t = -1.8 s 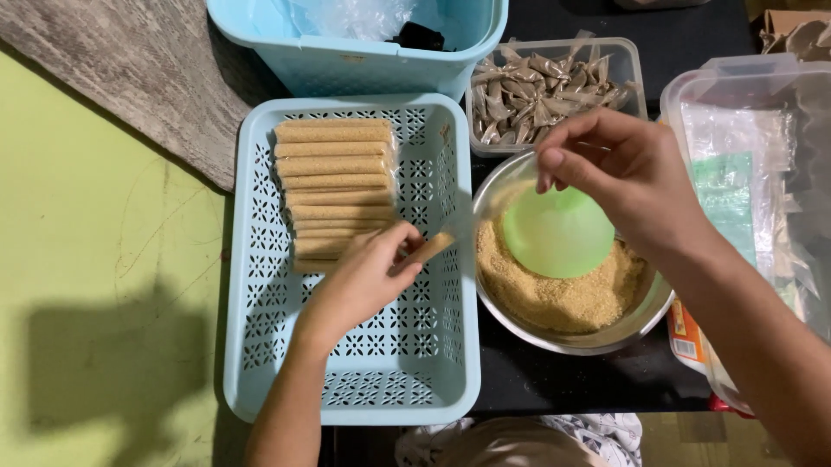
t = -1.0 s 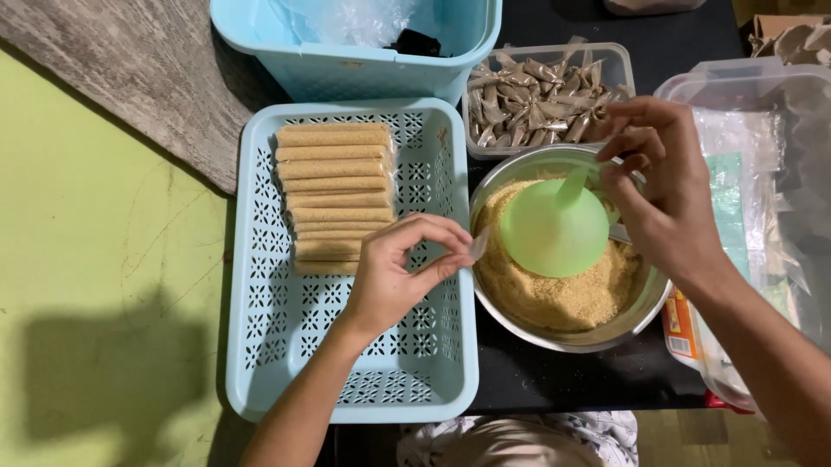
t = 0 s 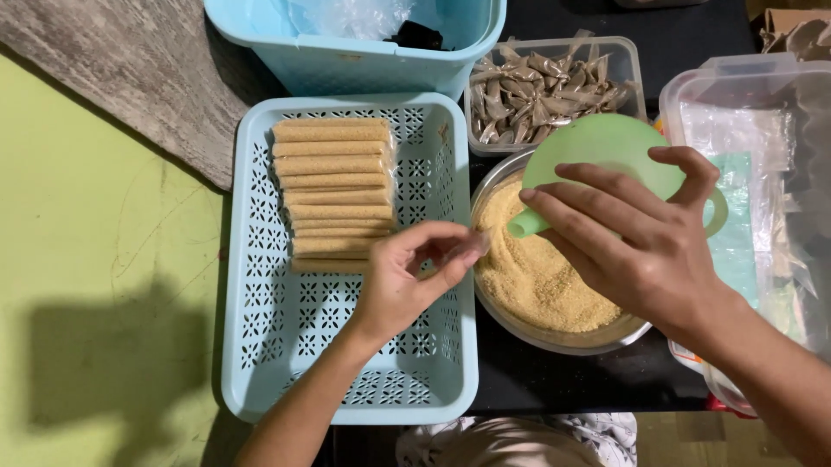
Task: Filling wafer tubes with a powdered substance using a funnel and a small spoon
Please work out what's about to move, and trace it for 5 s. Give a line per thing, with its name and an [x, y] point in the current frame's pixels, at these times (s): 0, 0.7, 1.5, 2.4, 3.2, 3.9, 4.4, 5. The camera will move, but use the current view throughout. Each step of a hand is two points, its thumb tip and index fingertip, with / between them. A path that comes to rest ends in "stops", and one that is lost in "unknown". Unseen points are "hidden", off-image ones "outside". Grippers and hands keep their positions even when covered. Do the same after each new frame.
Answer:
green plastic funnel: [601, 169] [599, 160] [598, 141] [588, 132] [582, 138] [614, 131] [601, 141] [601, 141]
right hand: [535, 213]/[529, 195] [556, 213]/[515, 210] [531, 213]/[501, 206] [515, 209]/[486, 199] [510, 212]/[479, 199] [544, 190]/[519, 203] [531, 209]/[508, 214] [524, 204]/[504, 206]

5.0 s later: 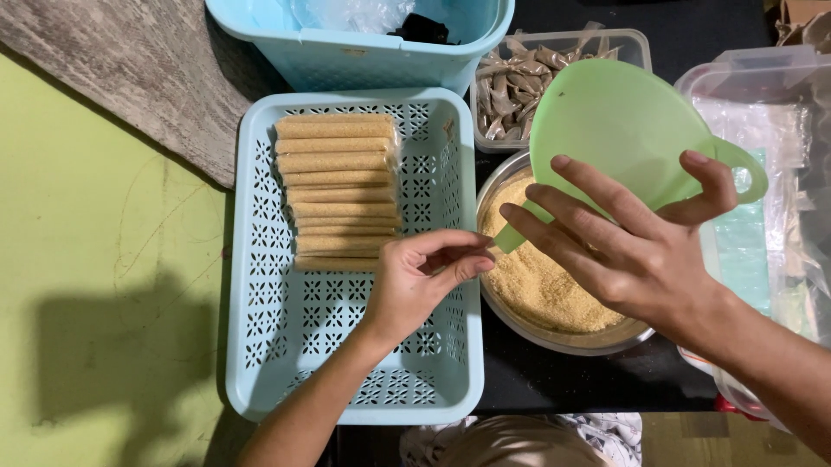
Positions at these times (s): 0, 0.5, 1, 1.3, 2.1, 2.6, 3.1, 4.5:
green plastic funnel: [617, 140] [614, 132] [585, 155] [560, 161] [584, 170] [623, 154] [613, 166] [630, 177]
clear plastic tube of powder: [482, 250] [481, 251] [476, 252] [475, 257] [471, 261] [478, 259] [481, 264] [473, 274]
right hand: [535, 204]/[514, 206] [533, 211]/[515, 220] [518, 234]/[523, 248] [521, 238]/[483, 236] [598, 238]/[604, 186] [640, 227]/[644, 177] [635, 234]/[640, 169] [634, 235]/[645, 222]

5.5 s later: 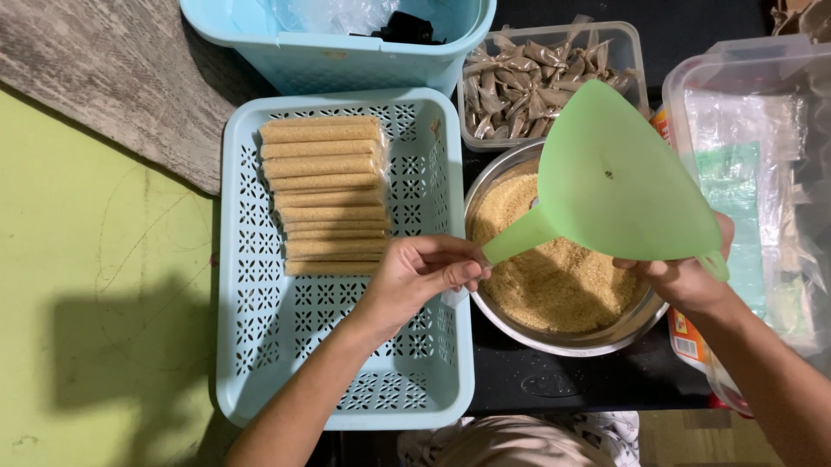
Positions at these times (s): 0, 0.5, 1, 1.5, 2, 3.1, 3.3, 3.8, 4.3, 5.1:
green plastic funnel: [617, 182] [611, 190] [621, 179] [625, 176] [610, 167] [585, 167] [561, 185] [570, 197] stops
clear plastic tube of powder: [461, 283] [460, 284] [465, 273] [475, 265] [472, 256] [467, 249] [469, 250] [478, 258] [480, 262] [486, 265]
left hand: [477, 276]/[484, 258] [476, 272]/[482, 259] [479, 283]/[481, 246] [479, 280]/[482, 255] [483, 277]/[483, 247] [478, 269]/[472, 236] [480, 269]/[474, 237] [487, 279]/[480, 241] [488, 281]/[483, 243] [492, 287]/[489, 248]
right hand: [696, 223]/[637, 190] [684, 225]/[635, 190] [679, 213]/[645, 192] [644, 247]/[651, 187] [623, 230]/[633, 217] [611, 221]/[620, 174] [595, 229]/[598, 214] [629, 222]/[601, 224] [532, 294]/[501, 280] [547, 294]/[506, 283]

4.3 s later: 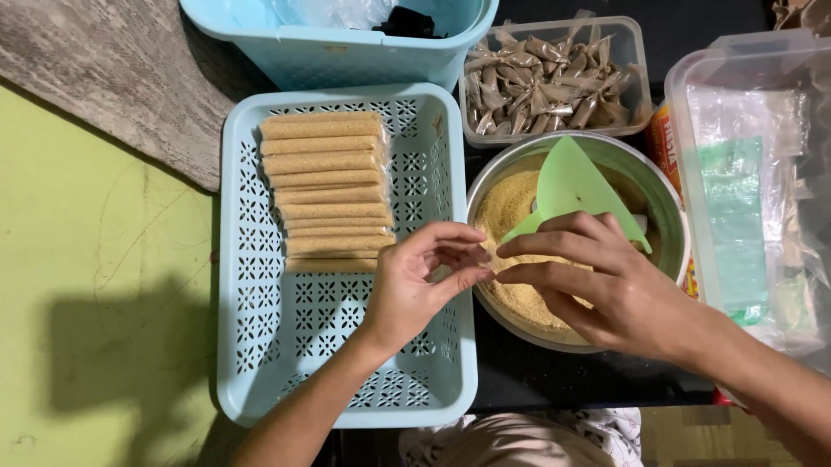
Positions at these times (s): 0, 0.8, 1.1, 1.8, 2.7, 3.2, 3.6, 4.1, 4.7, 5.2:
green plastic funnel: [573, 195] [573, 195] [573, 195] [573, 195] [583, 181] [634, 162] [627, 161] [621, 166] [602, 172] [597, 172]
right hand: [533, 290]/[502, 277] [548, 291]/[507, 279] [565, 283]/[519, 283] [589, 237]/[549, 221] [612, 248]/[616, 225] [673, 225]/[691, 206] [671, 222]/[689, 210] [663, 231]/[683, 218] [645, 239]/[662, 219] [640, 239]/[654, 214]

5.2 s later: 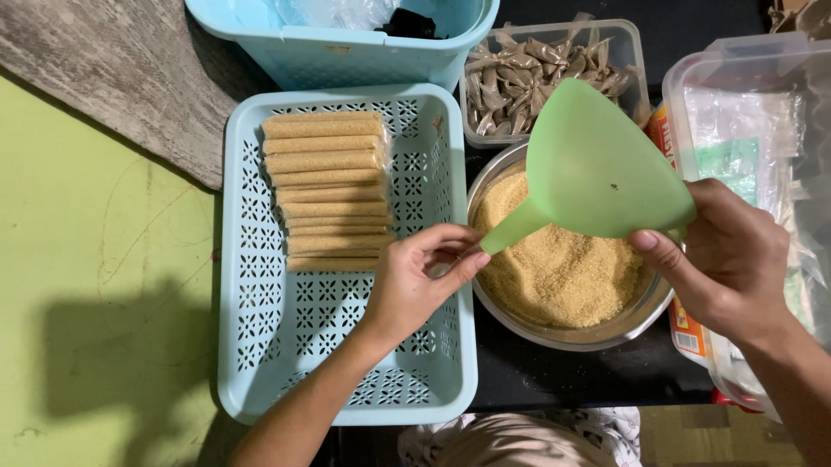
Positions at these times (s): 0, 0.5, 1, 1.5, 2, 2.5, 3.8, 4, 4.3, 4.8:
green plastic funnel: [597, 169] [540, 188] [474, 225] stops
clear plastic tube of powder: [467, 253] [446, 256] [427, 274] stops
small gray measuring spoon: hidden hidden [598, 214] [575, 211] [570, 207] [599, 188] [570, 213] [579, 197] [587, 169] [585, 185]
left hand: [486, 266]/[486, 240] [456, 264]/[457, 233] [417, 257]/[429, 228] [420, 259]/[431, 259] [425, 263]/[429, 260] [421, 260]/[425, 264] [411, 254]/[420, 255] [416, 258]/[423, 256] [410, 256]/[422, 252] [405, 253]/[419, 255]
right hand: [640, 236]/[654, 211] [581, 266]/[583, 244] [540, 287]/[512, 268] [582, 219]/[590, 202] [574, 210]/[560, 199] [627, 192]/[607, 184] [575, 213]/[562, 207] [593, 193]/[587, 184] [603, 177]/[594, 155] [614, 187]/[598, 172]

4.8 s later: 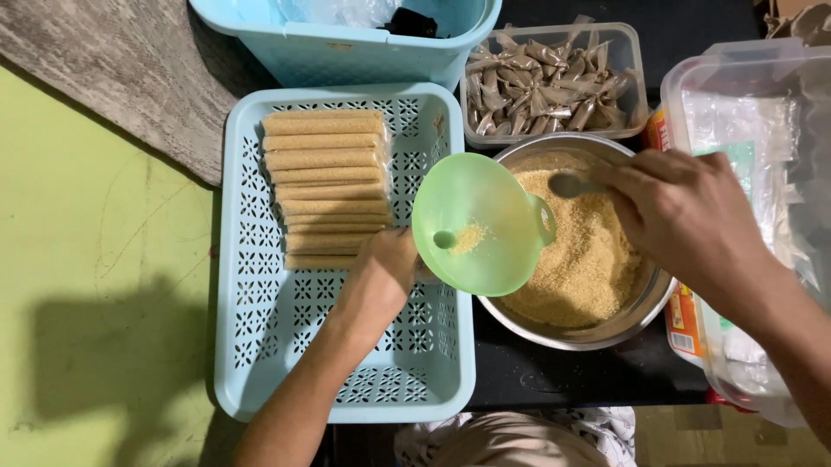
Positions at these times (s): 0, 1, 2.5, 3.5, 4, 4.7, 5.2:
green plastic funnel: [476, 224] [433, 250] [323, 121] [560, 186] [559, 217] stops
clear plastic tube of powder: [426, 272] hidden [396, 262] [439, 248] [425, 238] [441, 226] [468, 212]
small gray measuring spoon: [584, 185] [572, 210] [572, 210] [572, 210] hidden hidden hidden
left hand: [405, 252]/[418, 253] [406, 242]/[412, 231] [406, 237]/[400, 206] [463, 265]/[467, 238] [450, 242]/[445, 216] [455, 269]/[430, 188] [452, 251]/[459, 237]
right hand: [612, 188]/[597, 173] [578, 282]/[542, 243] [440, 310]/[400, 266] [634, 194]/[629, 161] [582, 187]/[591, 154] [488, 266]/[450, 232] [496, 275]/[455, 251]

